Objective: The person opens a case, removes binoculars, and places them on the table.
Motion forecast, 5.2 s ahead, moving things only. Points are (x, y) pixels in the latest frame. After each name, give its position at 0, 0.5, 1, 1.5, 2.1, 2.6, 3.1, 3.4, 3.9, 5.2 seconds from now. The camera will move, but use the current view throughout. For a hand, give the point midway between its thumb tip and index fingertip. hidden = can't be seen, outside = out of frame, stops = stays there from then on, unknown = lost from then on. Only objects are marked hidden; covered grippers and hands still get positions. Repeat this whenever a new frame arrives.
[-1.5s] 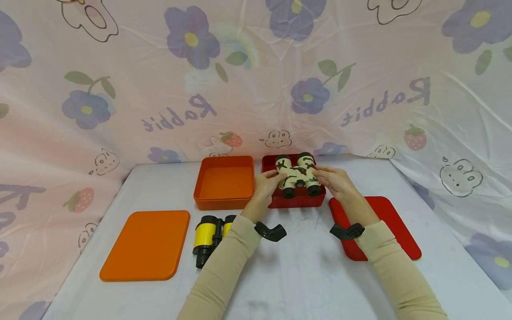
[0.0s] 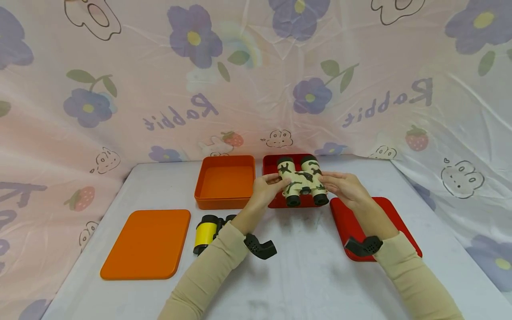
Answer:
camouflage binoculars: (302, 181) (302, 183) (303, 190) (303, 198) (302, 209) (303, 220) (305, 228) (306, 233) (306, 236) (306, 242)
left hand: (288, 177) (288, 179) (288, 186) (288, 193) (287, 207) (287, 217) (290, 225) (291, 229) (291, 232) (292, 238)
right hand: (320, 175) (321, 179) (323, 185) (322, 192) (321, 203) (321, 214) (323, 223) (323, 228) (323, 230) (323, 237)

